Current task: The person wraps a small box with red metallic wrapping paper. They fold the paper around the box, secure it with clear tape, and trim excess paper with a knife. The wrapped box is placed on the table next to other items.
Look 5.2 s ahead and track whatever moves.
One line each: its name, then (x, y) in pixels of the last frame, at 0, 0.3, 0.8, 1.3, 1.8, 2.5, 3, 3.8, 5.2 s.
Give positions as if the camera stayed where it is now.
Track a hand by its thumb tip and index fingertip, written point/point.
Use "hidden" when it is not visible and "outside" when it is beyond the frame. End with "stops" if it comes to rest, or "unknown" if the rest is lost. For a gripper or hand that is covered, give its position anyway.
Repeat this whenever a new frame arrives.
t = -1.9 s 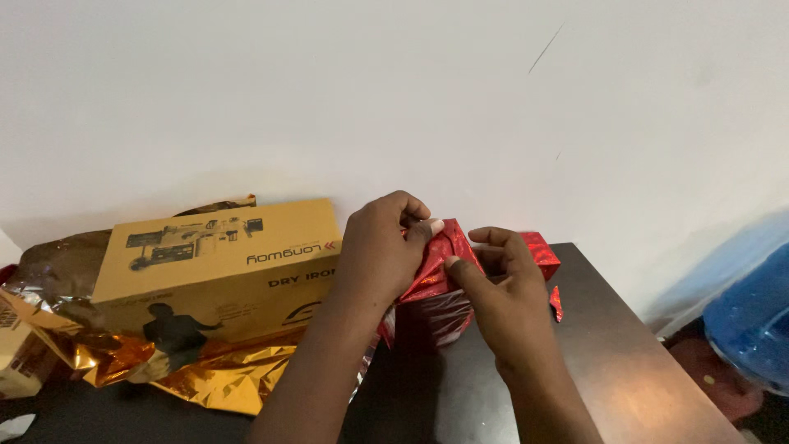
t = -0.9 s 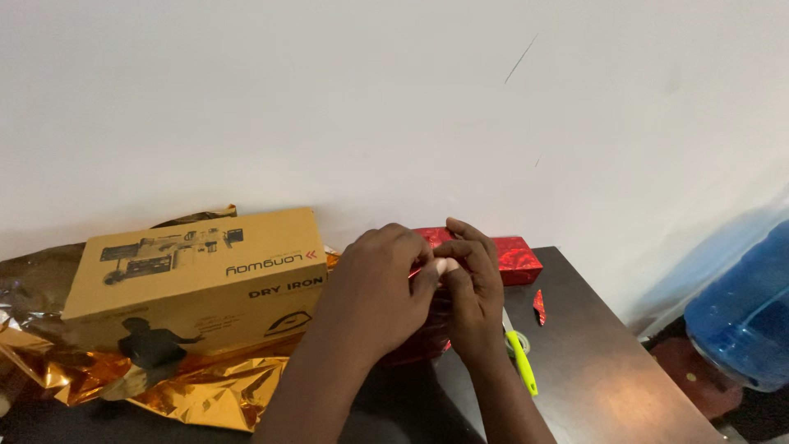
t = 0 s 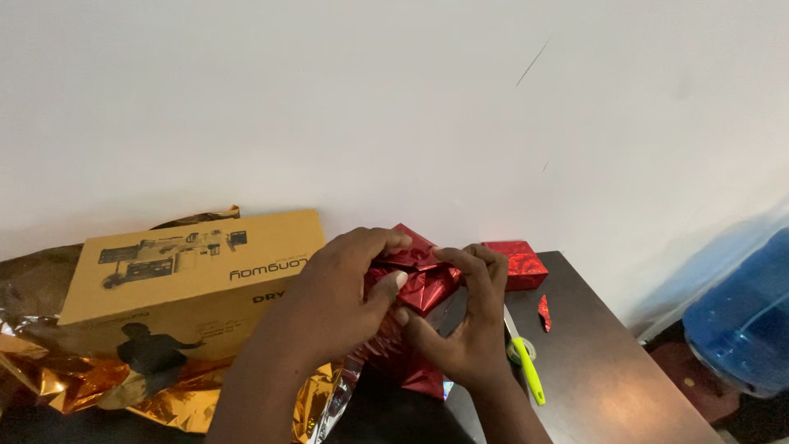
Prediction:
tall box in red metallic wrapping paper: (414, 302) (415, 302) (407, 295) (414, 296) (412, 294) (416, 286) stops
left hand: (404, 277)/(404, 237) (409, 275)/(403, 225) (406, 275)/(354, 204) (403, 265)/(384, 256) (398, 250)/(386, 249) (420, 309)/(414, 268) (423, 302)/(415, 263) (418, 303)/(410, 266) (416, 301)/(401, 249)
right hand: (406, 314)/(441, 253) (401, 318)/(437, 259) (399, 321)/(438, 257) (400, 322)/(438, 264) (395, 318)/(435, 276) stops

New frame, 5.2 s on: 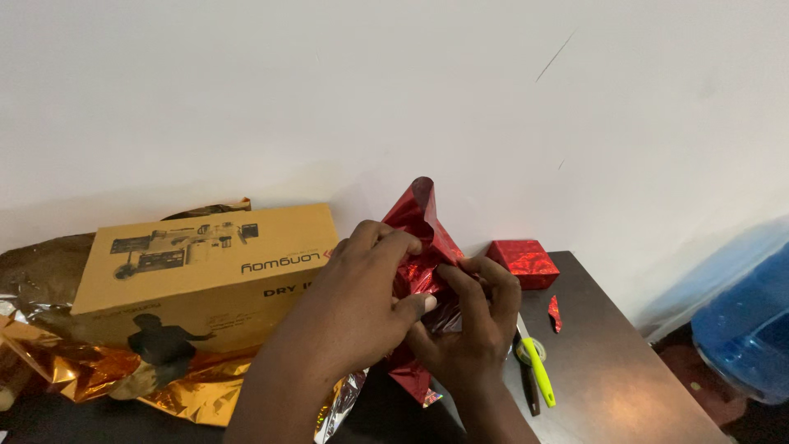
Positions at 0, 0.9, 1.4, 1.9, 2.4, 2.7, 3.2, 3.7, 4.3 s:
left hand: (427, 300)/(413, 247) (399, 259)/(376, 183) (413, 249)/(396, 196) (425, 237)/(408, 218) (435, 229)/(415, 210) (430, 263)/(406, 240) (423, 258)/(416, 243) (414, 231)/(407, 221) (391, 295)/(364, 262)
right hand: (416, 305)/(446, 270) (401, 307)/(444, 268) (390, 318)/(474, 270) (385, 314)/(466, 275) (385, 314)/(460, 276) (390, 320)/(454, 285) (381, 323)/(448, 291) (380, 321)/(437, 284) (396, 316)/(470, 263)

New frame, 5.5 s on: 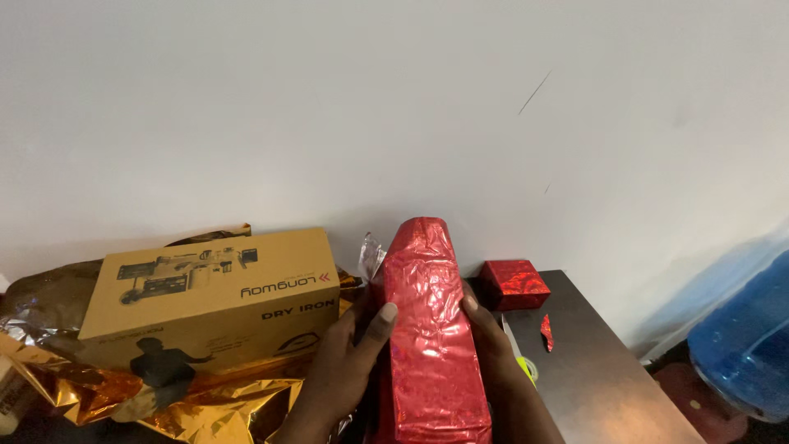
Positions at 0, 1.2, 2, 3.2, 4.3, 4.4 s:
tall box in red metallic wrapping paper: (427, 335) (404, 272) (414, 282) (416, 274) (424, 291) (413, 296)
left hand: (388, 307)/(391, 292) (332, 315)/(381, 295) (434, 291)/(400, 261) (438, 271)/(427, 274) (378, 220)/(348, 218) (360, 228)/(316, 229)
right hand: (469, 299)/(439, 277) (447, 331)/(473, 281) (410, 338)/(470, 290) (408, 337)/(467, 292) (403, 344)/(482, 300) (400, 351)/(475, 307)

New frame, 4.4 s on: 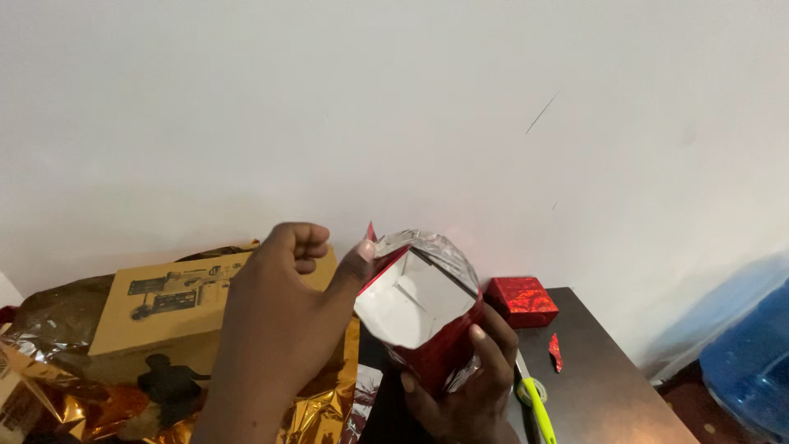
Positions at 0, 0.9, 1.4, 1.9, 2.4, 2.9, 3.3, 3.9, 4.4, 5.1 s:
tall box in red metallic wrapping paper: (422, 314) (404, 334) (408, 334) (430, 319) (441, 324) (443, 321) (434, 330) (423, 350) (423, 336) (432, 348)
left hand: (371, 247)/(327, 247) (357, 300)/(331, 296) (357, 297)/(344, 287) (437, 343)/(403, 261) (436, 338)/(431, 329) (444, 332)/(428, 332) (445, 320)/(435, 294) (414, 314)/(453, 275) (421, 307)/(431, 300) (427, 321)/(435, 316)
right hand: (408, 369)/(483, 327) (400, 373)/(461, 342) (389, 372)/(453, 339) (405, 362)/(462, 319) (407, 366)/(461, 320) (406, 360)/(470, 325) (394, 373)/(448, 336) (379, 392)/(422, 348) (389, 383)/(436, 333) (393, 377)/(439, 333)

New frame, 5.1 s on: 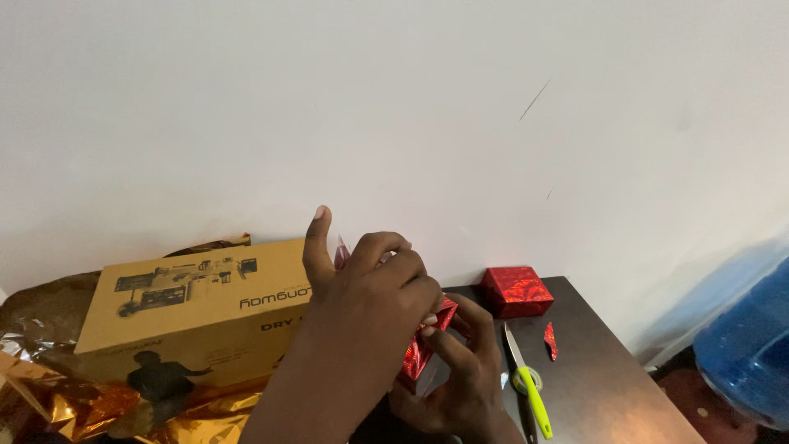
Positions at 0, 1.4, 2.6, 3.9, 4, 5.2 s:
tall box in red metallic wrapping paper: (422, 339) (422, 328) (412, 330) (406, 328) (406, 327) (419, 318)
left hand: (417, 312)/(425, 307) (391, 331)/(411, 332) (383, 290)/(380, 286) (393, 284)/(337, 221) (394, 291)/(332, 233) (412, 326)/(399, 293)
right hand: (383, 369)/(428, 325) (388, 367)/(438, 318) (391, 365)/(441, 323) (391, 366)/(441, 325) (391, 367)/(440, 324) (392, 356)/(445, 318)

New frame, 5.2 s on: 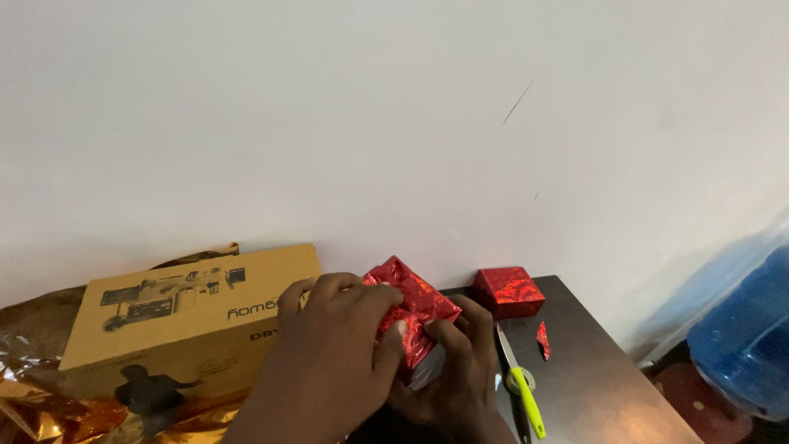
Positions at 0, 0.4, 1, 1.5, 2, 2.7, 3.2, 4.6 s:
knife with lime-green handle: (519, 381) (519, 381) (519, 381) (519, 381) (519, 381) (519, 381) (519, 381) (540, 369)
left hand: (402, 327)/(389, 294) (434, 357)/(403, 287) (436, 344)/(417, 290) (437, 344)/(418, 296) (437, 341)/(417, 292) (433, 338)/(425, 301) stops
right hand: (384, 357)/(434, 317) (401, 345)/(437, 309) (392, 351)/(435, 300) (390, 355)/(436, 305) (395, 353)/(438, 303) (402, 349)/(445, 294) (458, 330)/(481, 289) (529, 336)/(532, 326)

